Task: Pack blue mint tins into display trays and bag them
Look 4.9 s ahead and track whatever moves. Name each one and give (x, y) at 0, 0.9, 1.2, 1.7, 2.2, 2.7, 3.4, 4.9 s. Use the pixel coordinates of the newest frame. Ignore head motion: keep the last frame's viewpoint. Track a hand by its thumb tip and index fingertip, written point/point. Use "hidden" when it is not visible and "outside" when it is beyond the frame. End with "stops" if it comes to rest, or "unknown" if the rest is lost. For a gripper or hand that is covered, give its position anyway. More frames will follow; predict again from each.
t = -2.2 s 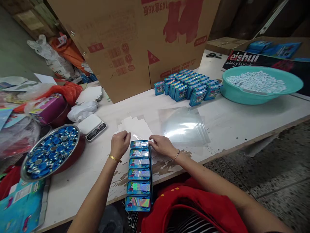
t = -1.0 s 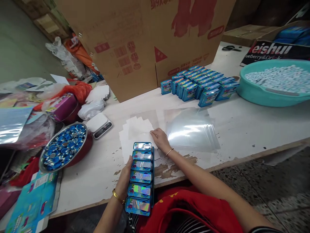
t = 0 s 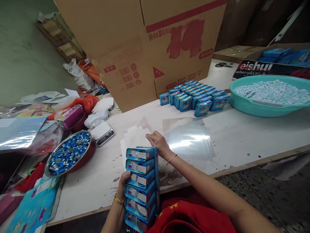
clear plastic bag: (140, 135) (140, 137) (139, 137) (140, 137) (139, 137) (140, 138) (139, 145) (139, 171)
left hand: (131, 171)/(135, 170) (136, 164)/(137, 163) (133, 156)/(134, 149) (133, 156)/(134, 150) (132, 150)/(132, 153) (133, 151)/(131, 159) (132, 164)/(132, 169) (133, 205)/(133, 212)
right hand: (147, 137)/(144, 136) (152, 149)/(152, 150) (148, 147)/(152, 152) (148, 147)/(151, 152) (151, 148)/(151, 152) (152, 149)/(153, 154) (153, 161)/(155, 163) (163, 192)/(165, 198)

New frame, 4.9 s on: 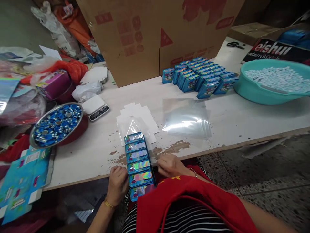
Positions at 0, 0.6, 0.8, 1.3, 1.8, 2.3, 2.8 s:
display tray filled with blue mint tins: (139, 166) (137, 163) (146, 140) (146, 140) (147, 142) (147, 141) (147, 139)
clear plastic bag: (136, 146) (138, 158) (146, 141) (147, 143) (149, 145) (148, 145) (148, 142)
left hand: (129, 175)/(130, 180) (152, 185)/(151, 192) (167, 161)/(167, 163) (123, 145)/(122, 152) (124, 148)/(122, 145) (112, 144)/(119, 152) (122, 145)/(120, 148)
right hand: (159, 164)/(161, 168) (164, 159)/(168, 165) (170, 127)/(169, 128) (170, 128)/(174, 134) (175, 130)/(179, 135) (171, 131)/(174, 137) (173, 122)/(176, 130)

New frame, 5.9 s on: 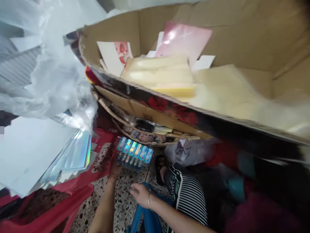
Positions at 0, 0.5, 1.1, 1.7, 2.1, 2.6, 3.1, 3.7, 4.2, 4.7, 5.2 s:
left hand: (122, 161)/(122, 159) outside unknown
right hand: (131, 191)/(130, 187) outside unknown

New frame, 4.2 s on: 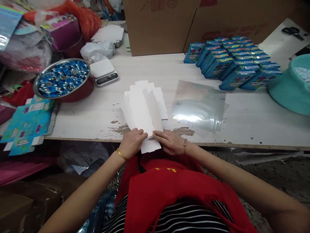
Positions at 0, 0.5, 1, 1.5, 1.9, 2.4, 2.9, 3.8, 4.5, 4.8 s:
white and blue cardboard tray blank: (142, 118) (143, 112) (143, 111) (142, 108) (138, 116) (144, 126) (145, 126) (146, 125) (148, 115) (147, 117)
left hand: (142, 137)/(143, 139) (145, 132)/(147, 128) (144, 140)/(147, 137) (145, 137)/(145, 137) (158, 142)/(157, 141) (139, 116)/(142, 116) (140, 114)/(138, 115) (134, 113)/(138, 115) (140, 119)/(140, 119) (142, 128)/(143, 115)
right hand: (160, 142)/(151, 137) (155, 137)/(146, 131) (152, 136)/(144, 132) (152, 137)/(146, 127) (158, 121)/(151, 111) (154, 131)/(150, 120) (156, 121)/(155, 118) (158, 116)/(155, 116) (157, 125)/(153, 114) (157, 124)/(154, 115)

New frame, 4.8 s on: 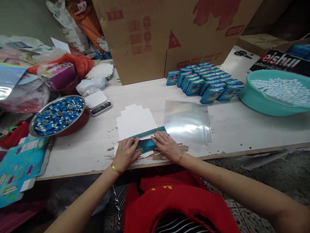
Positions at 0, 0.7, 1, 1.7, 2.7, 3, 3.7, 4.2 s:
white and blue cardboard tray blank: (143, 142) (145, 143) (144, 143) (144, 143) (150, 144) (151, 142) (151, 138) (150, 134)
left hand: (140, 152)/(140, 139) (145, 158)/(144, 152) (144, 157)/(143, 156) (144, 155)/(143, 156) (135, 158)/(146, 155) (147, 160)/(145, 161) (151, 157)/(155, 151) (152, 151)/(149, 138)
right hand: (155, 146)/(150, 138) (157, 148)/(155, 147) (156, 146)/(157, 148) (156, 149)/(152, 143) (162, 167)/(157, 156) (158, 158)/(160, 156) (166, 161)/(158, 156) (160, 156)/(155, 148)

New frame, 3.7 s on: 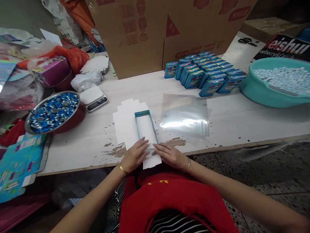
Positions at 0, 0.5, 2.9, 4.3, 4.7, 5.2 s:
white and blue cardboard tray blank: (147, 134) (146, 130) (217, 104) (227, 102) (225, 102) (255, 61)
bunch of blue mint tins: (211, 85) (211, 85) (207, 78) (201, 105) (199, 103) (194, 100)
left hand: (147, 152)/(151, 146) (147, 147)/(144, 133) (212, 82)/(225, 63) (207, 104)/(233, 85) (209, 102)/(227, 87) (243, 71)/(243, 50)
right hand: (162, 156)/(153, 151) (156, 152)/(151, 144) (210, 124)/(211, 116) (216, 118)/(220, 102) (216, 119)/(218, 105) (255, 79)/(247, 79)

